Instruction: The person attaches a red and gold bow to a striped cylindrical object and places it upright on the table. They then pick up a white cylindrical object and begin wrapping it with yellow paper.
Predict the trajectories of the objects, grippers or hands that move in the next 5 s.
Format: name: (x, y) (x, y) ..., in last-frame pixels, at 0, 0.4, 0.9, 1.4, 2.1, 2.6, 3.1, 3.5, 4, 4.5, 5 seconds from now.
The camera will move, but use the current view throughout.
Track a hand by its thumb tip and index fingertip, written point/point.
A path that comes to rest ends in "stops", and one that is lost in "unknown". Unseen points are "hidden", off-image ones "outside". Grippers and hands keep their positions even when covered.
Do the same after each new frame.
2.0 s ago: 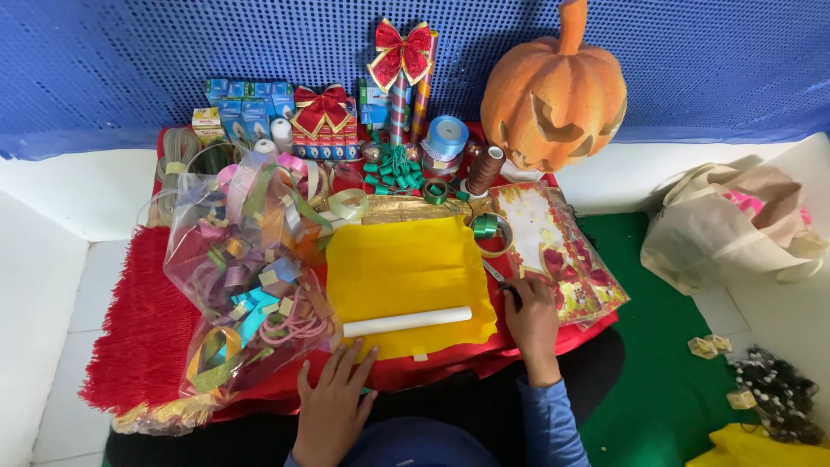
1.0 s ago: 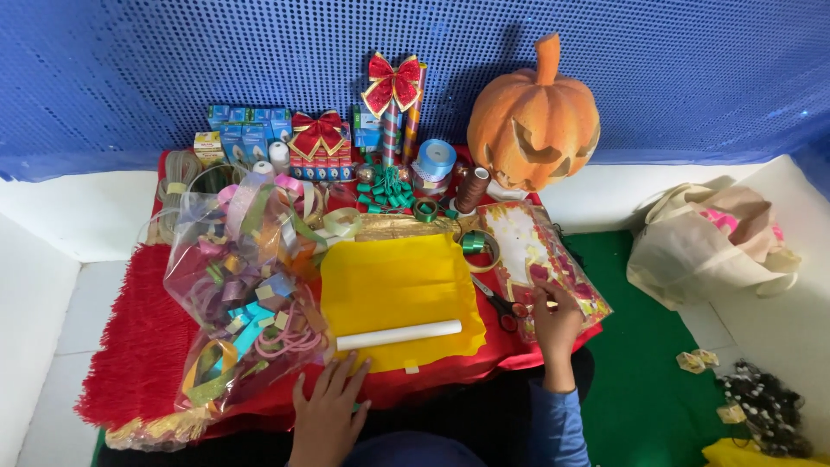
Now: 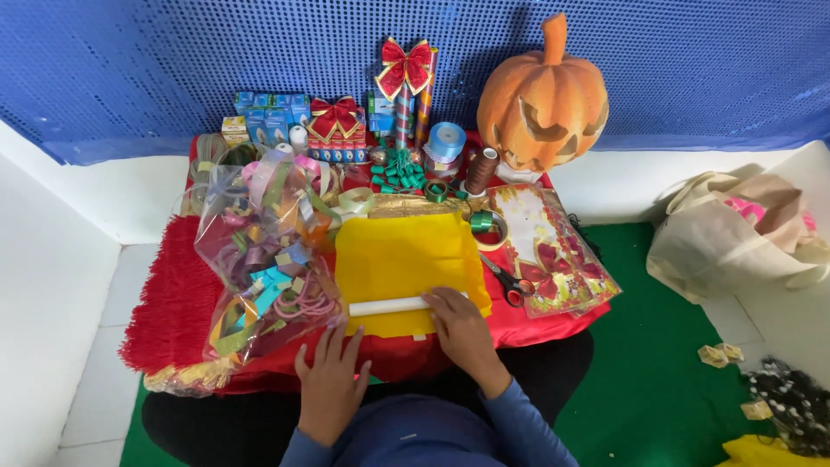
white cylinder: (407, 304) (439, 300) (446, 300) (426, 308) stops
yellow wrapping paper: (410, 272) (421, 270) stops
left hand: (367, 365)/(359, 329) (378, 367)/(374, 333) (377, 371)/(377, 333) (370, 367)/(365, 331) (382, 349)/(373, 308) (388, 345)/(383, 310) (388, 345)/(382, 311) (388, 339)/(381, 312) (391, 334)/(380, 315) (396, 326)/(384, 307) (394, 320)/(386, 315)
right hand: (434, 313)/(423, 295) (459, 308)/(450, 289) (477, 309)/(457, 288) (459, 312)/(437, 295) (492, 308)/(482, 296) (486, 317)/(473, 296) (456, 324)/(449, 312) (459, 329)/(449, 321) (459, 313)/(455, 308) stops

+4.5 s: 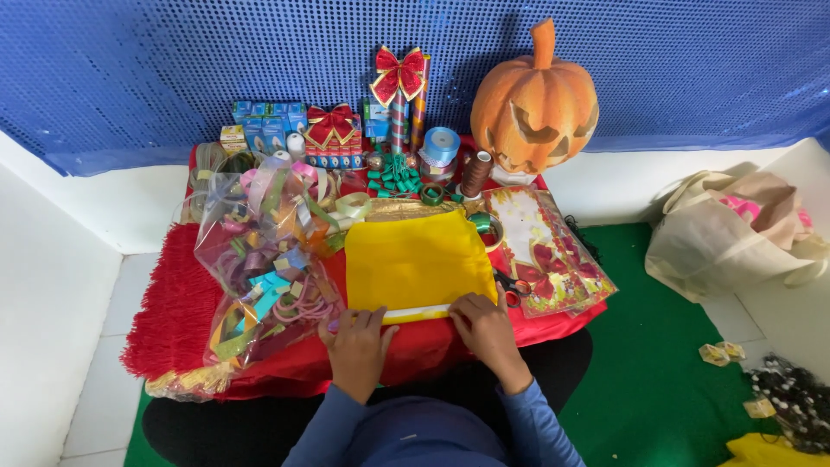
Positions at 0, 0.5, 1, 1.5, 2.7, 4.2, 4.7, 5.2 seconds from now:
left hand: (393, 329)/(380, 309) (391, 323)/(383, 317) (388, 320)/(384, 322) (388, 321)/(384, 322) (394, 335)/(383, 301) (395, 341)/(403, 309) (405, 333)/(405, 313) (407, 325)/(406, 318)
right hand: (455, 312)/(452, 312) (454, 313)/(453, 313) (455, 313)/(454, 313) (445, 323)/(441, 306) (456, 311)/(448, 298) (489, 305)/(484, 295) (438, 322)/(441, 319) (438, 320)/(441, 317)

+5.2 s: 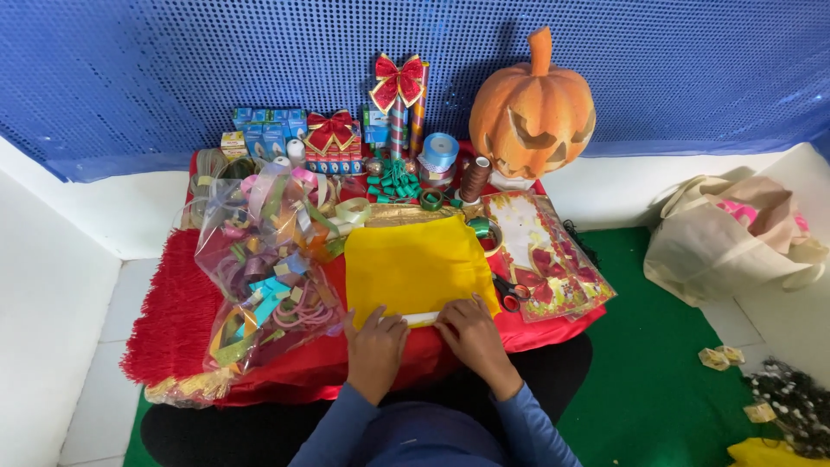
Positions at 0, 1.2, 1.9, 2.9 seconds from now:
right hand: (437, 324)/(440, 321) (440, 320)/(440, 324) (439, 322)/(434, 321) (430, 326)/(424, 315)

